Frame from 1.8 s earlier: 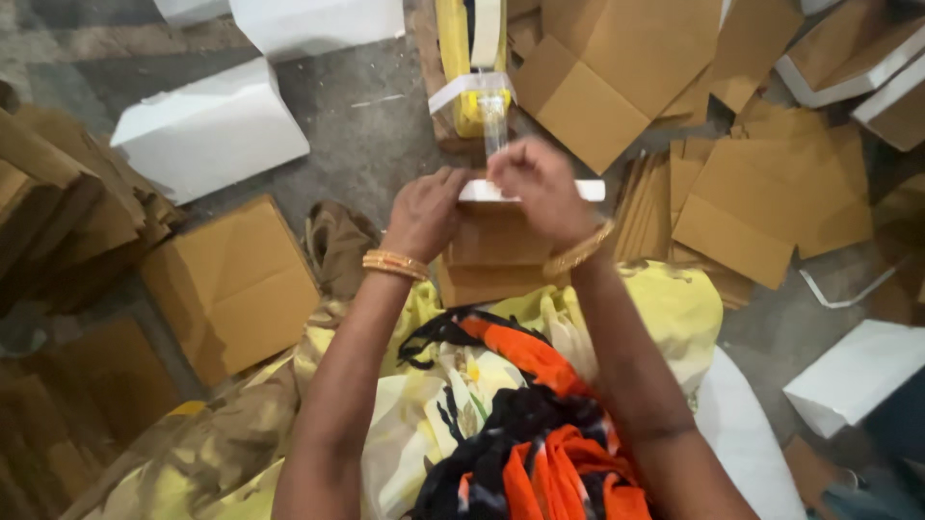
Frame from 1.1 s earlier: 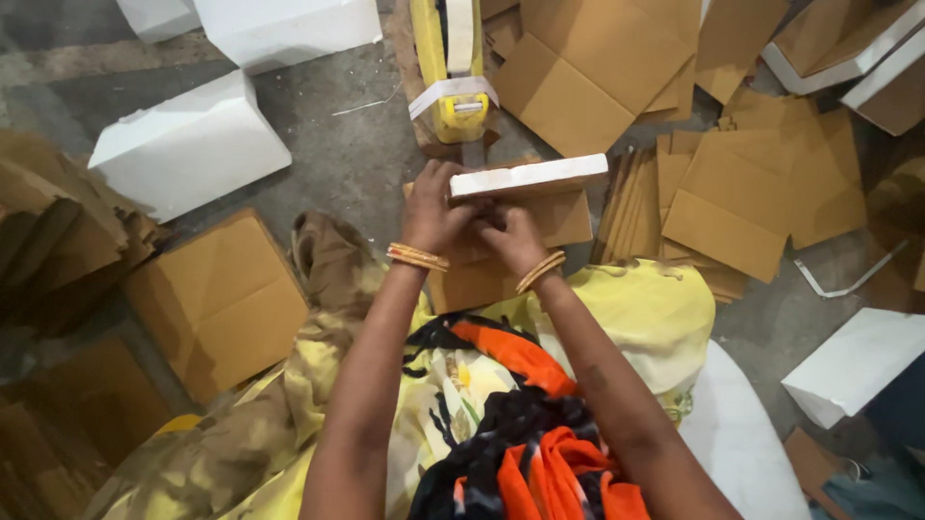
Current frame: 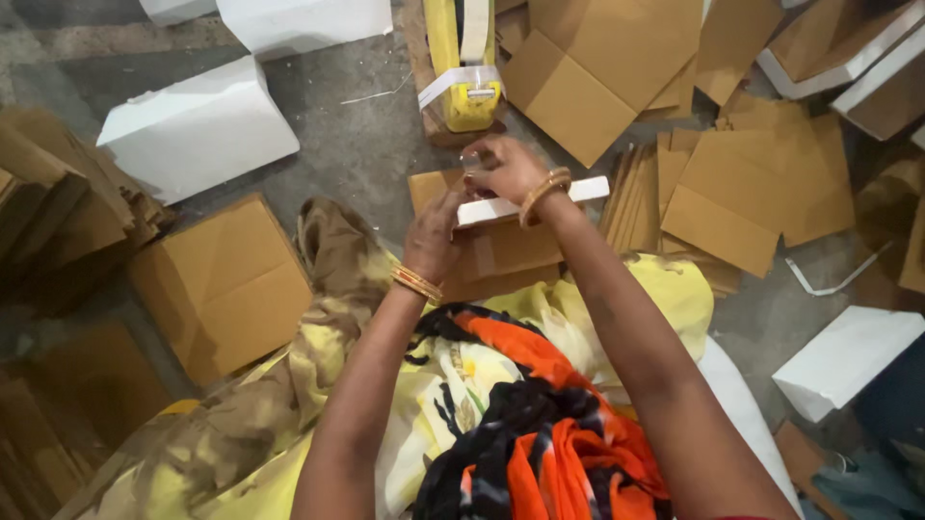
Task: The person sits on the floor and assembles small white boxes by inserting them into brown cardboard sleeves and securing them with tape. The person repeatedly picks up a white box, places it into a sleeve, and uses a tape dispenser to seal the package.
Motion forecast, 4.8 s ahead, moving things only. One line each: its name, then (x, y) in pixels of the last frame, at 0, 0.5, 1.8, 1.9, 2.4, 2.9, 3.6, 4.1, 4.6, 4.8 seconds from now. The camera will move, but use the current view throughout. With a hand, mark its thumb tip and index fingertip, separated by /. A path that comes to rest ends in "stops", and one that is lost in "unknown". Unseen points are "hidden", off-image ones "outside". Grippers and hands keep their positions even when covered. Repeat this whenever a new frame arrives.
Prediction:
white foam corner with cardboard layers: (526, 224) (522, 222) (88, 215) outside hidden hidden hidden hidden hidden hidden
folded white foam piece: (199, 130) (199, 130) (199, 130) (199, 130) (199, 130) (199, 130) (199, 130) (199, 130) (199, 130) (162, 114)
creased brown cardboard sheet: (600, 65) (600, 65) (600, 65) (600, 65) (600, 65) (600, 65) (645, 54) (613, 61) (585, 74) (585, 74)
strip of clear tape: (474, 170) (478, 250) hidden hidden hidden hidden hidden hidden hidden hidden
left hand: (462, 230)/(466, 198) (475, 237)/(458, 194) (377, 226)/(347, 186) (380, 230)/(335, 185) (396, 198)/(379, 167) (440, 220)/(417, 167) (455, 225)/(443, 152) (345, 136)/(319, 84) (269, 118)/(287, 85) (256, 91)/(244, 79)
right hand: (469, 181)/(461, 150) (472, 191)/(461, 176) (70, 222)/outside outside (397, 195)/(378, 152) (605, 117)/(646, 90) (648, 126)/(655, 121) (624, 140)/(666, 118) (615, 141)/(654, 119) (623, 147)/(656, 126)

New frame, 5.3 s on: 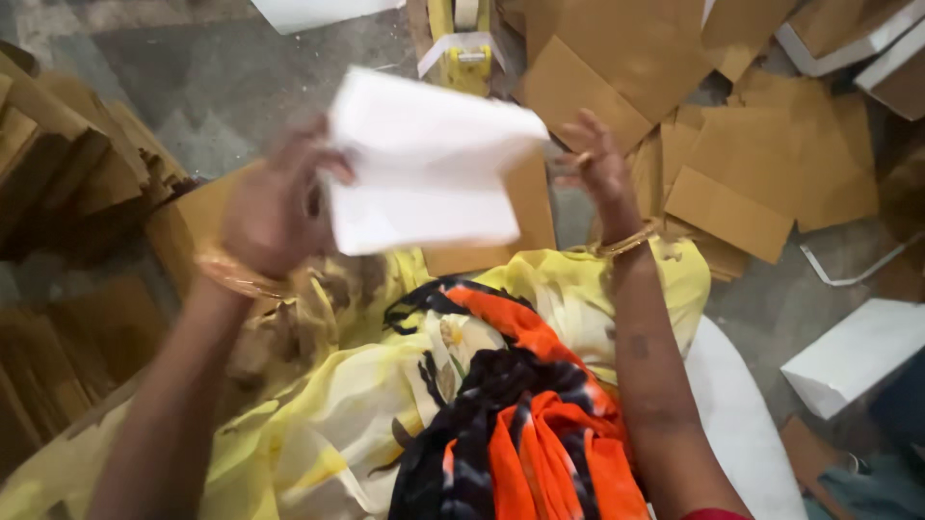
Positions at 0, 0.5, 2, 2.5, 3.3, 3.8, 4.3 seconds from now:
folded white foam piece: (426, 162) (572, 140) (654, 96) (603, 99) (505, 249) (491, 264) (499, 267)
creased brown cardboard sheet: (513, 231) (513, 231) (482, 192) (479, 207) (481, 196) stops
left hand: (360, 218)/(342, 168) (418, 201)/(424, 174) (438, 200)/(426, 178) (426, 251)/(407, 243) (434, 203)/(434, 190) (443, 213)/(440, 195) (485, 244)/(480, 237)
right hand: (586, 154)/(582, 112) (625, 173)/(644, 146) (680, 142)/(700, 135) (648, 144)/(666, 131) (560, 247)/(560, 214) (546, 253)/(536, 225) (538, 257)/(528, 224)

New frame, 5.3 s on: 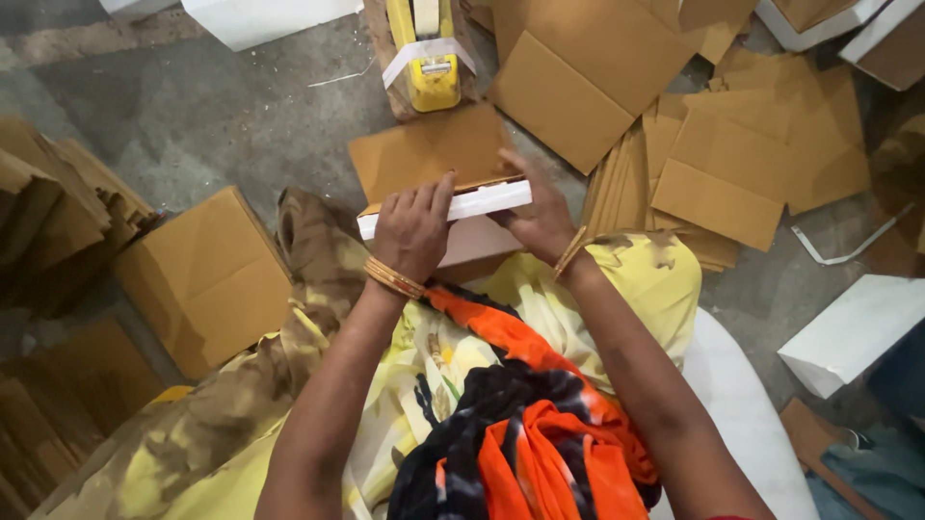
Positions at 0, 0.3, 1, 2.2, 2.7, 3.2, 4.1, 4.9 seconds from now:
creased brown cardboard sheet: (593, 69) (593, 69) (593, 69) (578, 57) (673, 70) (601, 43) stops
creased brown cardboard sheet: (723, 176) (723, 176) (723, 176) (723, 176) (723, 176) (723, 176) (724, 180) (425, 302)
left hand: (442, 209)/(449, 170) (451, 235)/(446, 207) (462, 228)/(452, 198) (462, 225)/(441, 198) (461, 224)/(445, 204) (460, 219)/(441, 197) (461, 222)/(441, 199) (454, 220)/(447, 192)
right hand: (488, 220)/(501, 161) (508, 203)/(497, 180) (490, 222)/(492, 194) (641, 78)/(649, 54) (723, 101)/(767, 56) (714, 178)/(788, 160) (728, 194)/(772, 158) (475, 252)/(452, 237)

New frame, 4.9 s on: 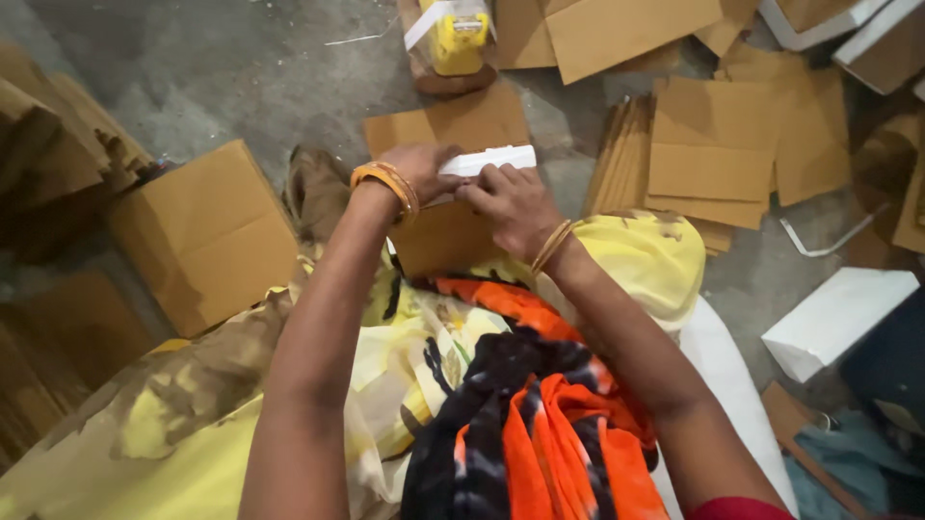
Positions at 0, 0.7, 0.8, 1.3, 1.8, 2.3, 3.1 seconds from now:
folded white foam piece: (462, 168) (457, 171) (456, 164) (443, 164) (442, 166) (437, 145) (432, 140)
creased brown cardboard sheet: (448, 238) (461, 191) (462, 191) (451, 196) (447, 198) (463, 167) (443, 161)
left hand: (461, 183)/(454, 156) (441, 190)/(439, 163) (450, 190)/(440, 160) (399, 206)/(338, 128) (415, 180)/(379, 168) (431, 150)/(429, 128) (431, 144)/(424, 132)
right hand: (483, 212)/(462, 195) (504, 177)/(538, 117) (493, 174)/(517, 116) (481, 177)/(489, 144) (476, 182)/(496, 144) (471, 159)/(484, 129) (475, 122)/(474, 124)

